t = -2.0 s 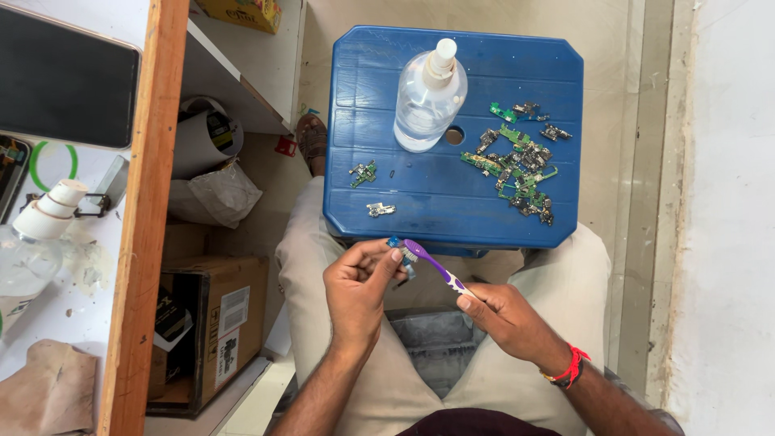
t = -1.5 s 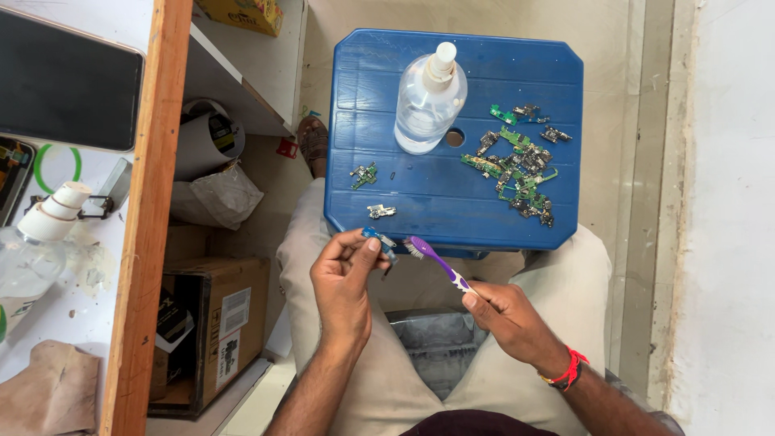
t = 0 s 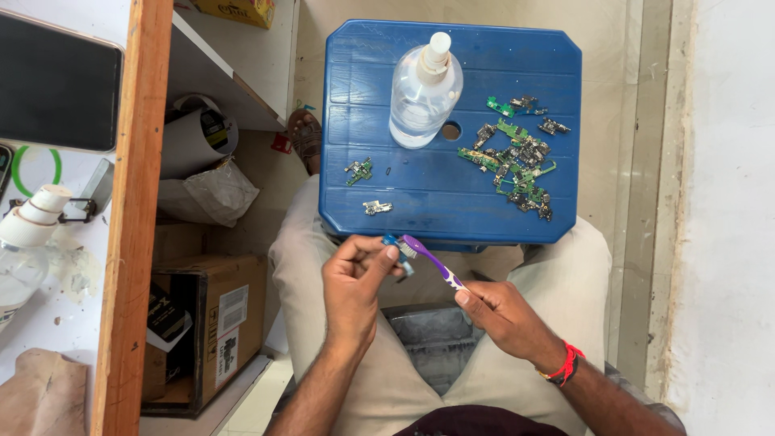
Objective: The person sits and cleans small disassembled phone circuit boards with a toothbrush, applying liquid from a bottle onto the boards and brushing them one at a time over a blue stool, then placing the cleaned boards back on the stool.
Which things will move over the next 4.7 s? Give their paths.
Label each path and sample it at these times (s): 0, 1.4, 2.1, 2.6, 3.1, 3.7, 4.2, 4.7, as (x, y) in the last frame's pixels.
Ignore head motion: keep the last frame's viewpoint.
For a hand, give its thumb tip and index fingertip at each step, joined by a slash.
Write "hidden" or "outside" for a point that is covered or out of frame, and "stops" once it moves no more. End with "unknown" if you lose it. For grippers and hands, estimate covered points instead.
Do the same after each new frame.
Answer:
left hand: (394, 251)/(394, 249) (391, 251)/(388, 250) (401, 258)/(396, 262) (395, 252)/(389, 254) (395, 254)/(391, 250) (400, 254)/(401, 244) (401, 255)/(401, 234) (398, 260)/(399, 249)

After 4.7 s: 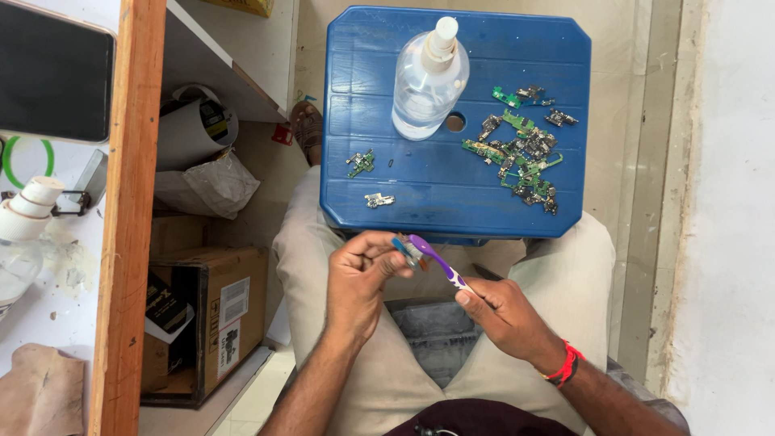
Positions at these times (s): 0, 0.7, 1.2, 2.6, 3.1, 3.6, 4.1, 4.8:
blue circuit board with orange flex cable: (406, 251) (419, 263) (419, 263) (398, 256) (405, 254) (402, 254) (401, 248) (406, 260)
left hand: (400, 253)/(401, 242) (417, 267)/(416, 248) (420, 270)/(420, 254) (403, 265)/(402, 233) (405, 259)/(403, 227) (396, 260)/(398, 238) (405, 252)/(404, 239) (405, 267)/(403, 245)

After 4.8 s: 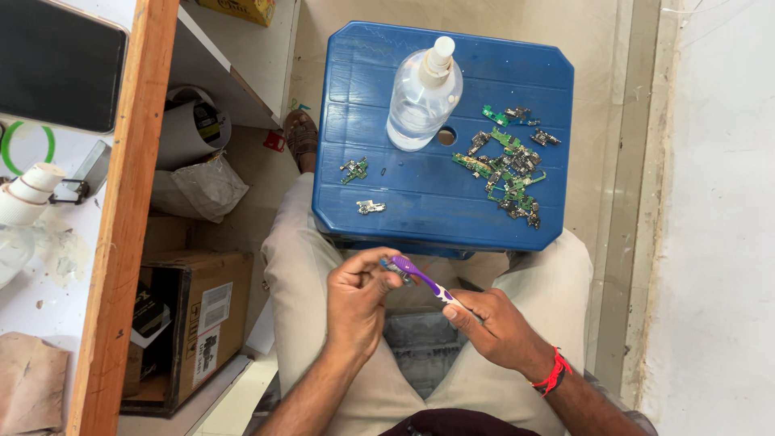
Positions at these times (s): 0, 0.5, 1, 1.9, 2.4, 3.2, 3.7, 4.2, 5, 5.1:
purple toothbrush: (436, 289) (444, 289) (451, 214) (418, 165) stops
clear spray bottle: (424, 97) (424, 97) (424, 97) (423, 89) (526, 252) (484, 327) (473, 353) (453, 353) (469, 338) (465, 336)
blue circuit board with orange flex cable: (394, 268) (402, 274) (387, 249) (368, 226) (365, 214) (368, 201) (360, 199) stops
narrow green circuit board: (471, 163) (471, 163) (471, 163) (471, 163) (471, 163) (471, 163) (471, 163) (454, 200) (431, 251) (432, 257)
left hand: (393, 275)/(391, 253) (405, 276)/(399, 258) (394, 248)/(390, 245) (378, 220)/(372, 212) (374, 214)/(371, 201) (357, 207)/(359, 193) (395, 239)/(391, 242) (455, 158)/(464, 151) (429, 268)/(430, 236) (432, 275)/(432, 239)
right hand: (444, 307)/(463, 324) (452, 306)/(470, 321) (480, 234)/(478, 220) (399, 106)/(463, 20) (519, 272)/(578, 188) (473, 346)/(498, 291) (458, 378)/(466, 341) (444, 378)/(427, 335) (466, 342)/(494, 255) (457, 332)/(497, 261)

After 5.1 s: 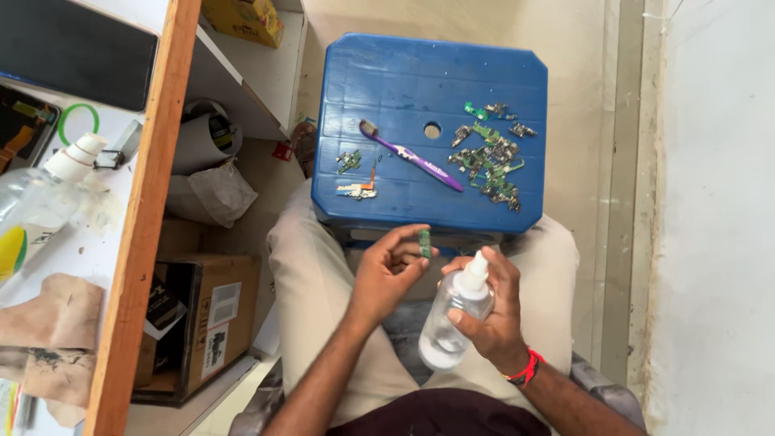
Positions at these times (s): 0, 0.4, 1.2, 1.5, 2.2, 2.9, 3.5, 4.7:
clear spray bottle: (455, 314) (444, 326) (456, 336) (457, 338) stops
left hand: (427, 263)/(426, 230) (427, 261)/(426, 244) (423, 261)/(420, 258) (426, 264)/(423, 259) (427, 266)/(423, 262) (425, 263)/(421, 260) (425, 260)/(424, 257) (415, 264)/(417, 258)
right hand: (449, 313)/(485, 246) (431, 318)/(452, 257) (441, 334)/(454, 283) (441, 340)/(456, 291) (441, 343)/(450, 288) (440, 344)/(445, 291) (444, 340)/(450, 287) (450, 349)/(463, 285)

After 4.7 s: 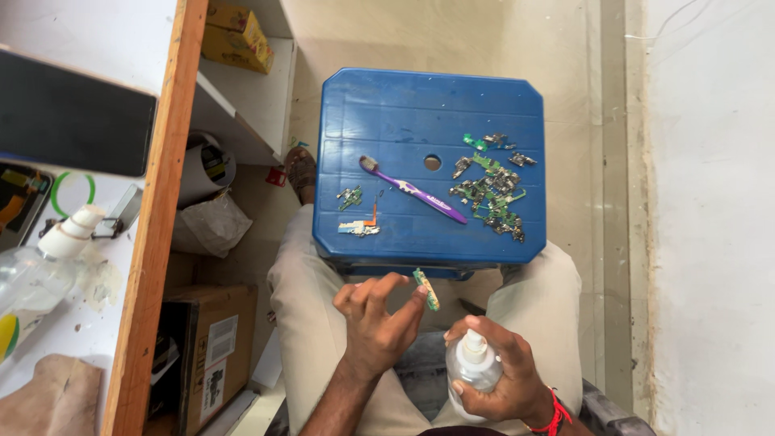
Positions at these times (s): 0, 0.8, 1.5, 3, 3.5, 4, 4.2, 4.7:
purple toothbrush: (412, 190) (412, 190) (413, 188) (400, 305) (405, 304) (396, 312) (404, 309) (404, 297)
clear spray bottle: (473, 373) (440, 112) (453, 120) stops
narrow green circuit board: (426, 288) (416, 287) (437, 279) (378, 262) (389, 286) (350, 267) (373, 272) (384, 283)
left hand: (420, 297)/(422, 292) (419, 288)/(405, 293) (429, 291)/(421, 288) (348, 275)/(385, 244) (353, 281)/(379, 244) (333, 278)/(353, 241) (346, 281)/(371, 245) (342, 282)/(370, 240)
right hand: (460, 384)/(471, 319) (401, 98)/(461, 4) (435, 220)/(428, 192) (428, 335)/(410, 300) (427, 349)/(407, 307) (425, 350)/(402, 311) (429, 349)/(409, 310) (428, 348)/(409, 306)

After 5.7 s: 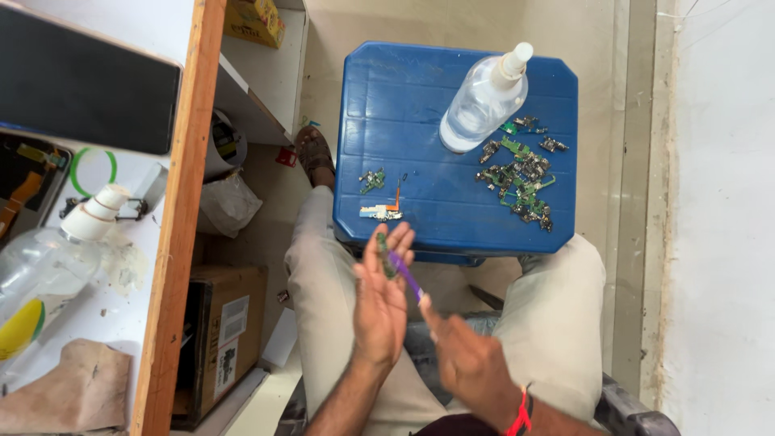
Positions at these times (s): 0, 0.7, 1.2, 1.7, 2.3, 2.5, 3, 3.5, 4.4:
purple toothbrush: (421, 297) (414, 304) (416, 311) (429, 278) (422, 307) (423, 311) (421, 312) (424, 293) (422, 300)
narrow green circuit board: (385, 254) (375, 252) (385, 251) (396, 259) (374, 279) (373, 285) (380, 262) (387, 250) (390, 265)
left hand: (355, 264)/(383, 225) (353, 264)/(380, 225) (361, 260)/(389, 224) (365, 255)/(395, 229) (356, 257)/(387, 246) (347, 244)/(398, 250) (324, 248)/(382, 234) (348, 246)/(388, 225) (363, 255)/(390, 242)
right hand: (440, 333)/(425, 295) (432, 336)/(420, 301) (433, 336)/(423, 303) (438, 316)/(429, 289) (442, 331)/(429, 303) (443, 335)/(429, 308) (444, 336)/(425, 311) (449, 322)/(429, 291) (447, 336)/(420, 302)

